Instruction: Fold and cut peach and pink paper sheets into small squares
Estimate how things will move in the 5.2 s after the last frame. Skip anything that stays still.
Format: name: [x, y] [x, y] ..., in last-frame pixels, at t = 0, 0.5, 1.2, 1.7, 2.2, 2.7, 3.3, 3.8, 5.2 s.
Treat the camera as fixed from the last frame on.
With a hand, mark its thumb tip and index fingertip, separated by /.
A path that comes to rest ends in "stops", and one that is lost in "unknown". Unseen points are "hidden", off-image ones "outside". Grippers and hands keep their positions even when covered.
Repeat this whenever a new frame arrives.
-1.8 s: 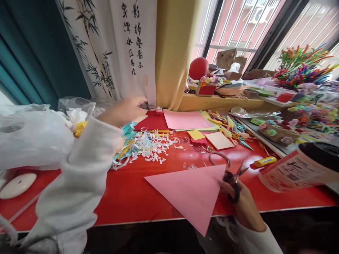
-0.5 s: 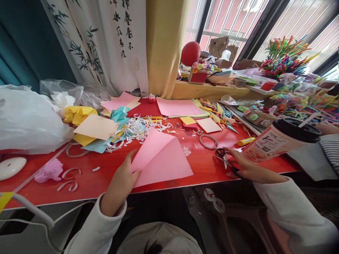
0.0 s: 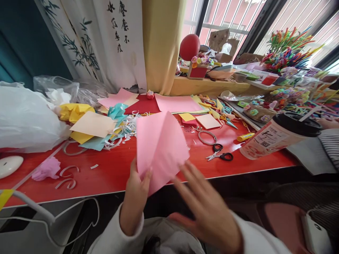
pink paper sheet: [160, 148] [166, 177] [168, 165] [168, 161] [167, 162] [166, 161] [168, 159] stops
left hand: [152, 167]/[141, 154] [134, 200]/[122, 170] [140, 169]/[139, 174] [142, 161]/[140, 167] [142, 160]/[140, 161] [142, 157]/[137, 156] [141, 168]/[144, 159] [143, 164]/[146, 158] unknown
right hand: [179, 195]/[176, 166] [198, 186]/[182, 181] [192, 173]/[194, 181] [174, 175]/[177, 159] [174, 175]/[169, 166] [175, 174]/[170, 166] [177, 171]/[172, 164] [176, 172]/[172, 163] [174, 177]/[173, 163]

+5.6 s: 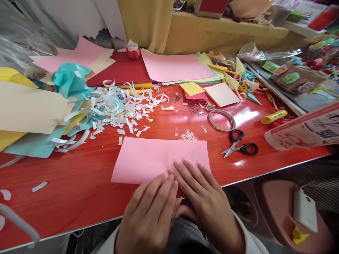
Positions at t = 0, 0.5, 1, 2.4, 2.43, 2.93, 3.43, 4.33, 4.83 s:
pink paper sheet: [162, 159] [162, 165] [163, 164] [163, 168] [163, 169] [164, 172] [178, 194] [147, 176] [172, 176]
left hand: [169, 198]/[172, 181] [181, 213]/[176, 189] [168, 213]/[173, 190] [112, 226]/[125, 200] [112, 227]/[124, 201] [96, 238]/[113, 210] [151, 219]/[164, 205] [138, 184]/[134, 164] [144, 196]/[171, 184]
right hand: [168, 217]/[169, 171] [177, 226]/[173, 187] [183, 201]/[172, 185] [223, 200]/[209, 187] [223, 199]/[209, 187] [226, 197]/[211, 187] [294, 246]/[258, 221] [196, 186]/[186, 181] [197, 168]/[184, 160]

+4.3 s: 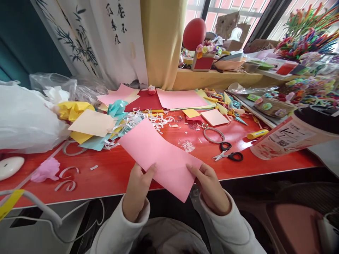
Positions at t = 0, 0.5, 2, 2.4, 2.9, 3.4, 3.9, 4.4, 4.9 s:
pink paper sheet: [162, 159] [176, 162] [175, 180] [175, 180] [174, 167] [172, 160] [172, 150] [171, 150] [163, 156]
left hand: [157, 161]/[154, 154] [159, 172]/[175, 164] [165, 166]/[165, 167] [163, 166]/[160, 172] [162, 158]/[159, 168] [162, 157]/[155, 170] [159, 153]/[158, 167] [164, 157]/[164, 157] [151, 153]/[150, 148]
right hand: [189, 164]/[185, 165] [191, 157]/[184, 156] [187, 166]/[182, 165] [187, 167]/[182, 169] [185, 151]/[181, 152] [181, 155]/[177, 149] [178, 156]/[177, 149] [183, 154]/[184, 155] [176, 156]/[176, 161]

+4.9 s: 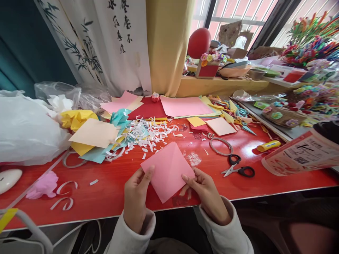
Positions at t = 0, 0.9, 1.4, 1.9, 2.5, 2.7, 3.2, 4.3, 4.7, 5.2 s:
pink paper sheet: [168, 171] [175, 173] [179, 159] [172, 177] [172, 181] [174, 183] [174, 184] [167, 191] [164, 188] [164, 189]
left hand: [154, 168]/[154, 162] [157, 171]/[160, 183] [175, 181]/[173, 184] [162, 177]/[161, 170] [162, 174]/[161, 168] [161, 175]/[161, 171] [160, 175]/[159, 179] [161, 167]/[160, 169] [154, 167]/[154, 169] [149, 167]/[149, 169]
right hand: [182, 173]/[182, 177] [193, 170]/[190, 171] [178, 183]/[177, 188] [182, 183]/[180, 189] [187, 164]/[181, 165] [186, 163]/[182, 163] [186, 162]/[185, 170] [182, 174]/[183, 181] [183, 171]/[181, 178] [185, 171]/[183, 177]

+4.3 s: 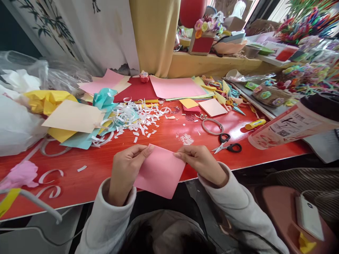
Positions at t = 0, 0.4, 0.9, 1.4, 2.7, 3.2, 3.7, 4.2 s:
pink paper sheet: [160, 171] [156, 168] [157, 169] [153, 167] [147, 164] [143, 162] [143, 163] [144, 165]
left hand: [153, 148]/[152, 150] [145, 148]/[146, 151] [140, 148]/[140, 151] [136, 149]/[137, 151] [124, 147]/[125, 148] [121, 147]/[122, 146] [119, 145]/[120, 145] [113, 146]/[115, 148]
right hand: [174, 154]/[176, 160] [176, 150]/[174, 157] [177, 150]/[176, 156] [173, 158]/[172, 163] [165, 162]/[172, 169] [161, 168]/[164, 171] [160, 170]/[165, 177] [167, 178]/[172, 183]

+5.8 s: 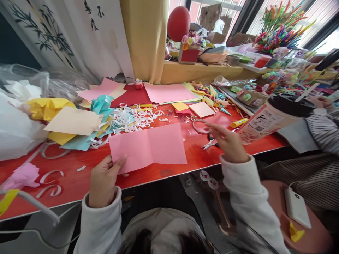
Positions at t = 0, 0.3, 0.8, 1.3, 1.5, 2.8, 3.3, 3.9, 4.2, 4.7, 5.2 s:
pink paper sheet: [149, 147] [148, 147] [149, 152] [146, 143] [146, 137] [156, 137] [155, 137] [157, 141] [155, 141] [158, 144] [157, 142]
black-handled scissors: [211, 142] [213, 143] [212, 148] [213, 170] [200, 188] [174, 173] [173, 173] [172, 170] [171, 170] [170, 168] [168, 167]
left hand: [128, 155]/[125, 154] [128, 155]/[125, 151] [132, 157]/[120, 149] [127, 153]/[120, 150] [125, 153]/[119, 150] [135, 157]/[128, 153] [134, 156]/[128, 153] [135, 161]/[130, 161] [134, 162]/[131, 163] [135, 162]/[132, 161] [134, 164]/[132, 164]
right hand: [209, 130]/[204, 125] [220, 145]/[211, 137] [212, 154]/[215, 147] [210, 183]/[200, 160] [210, 218]/[180, 180] [161, 184]/[165, 178] [162, 183]/[166, 178] [160, 180]/[164, 177] [158, 179]/[161, 174] [157, 180]/[163, 177] [154, 177]/[166, 179]

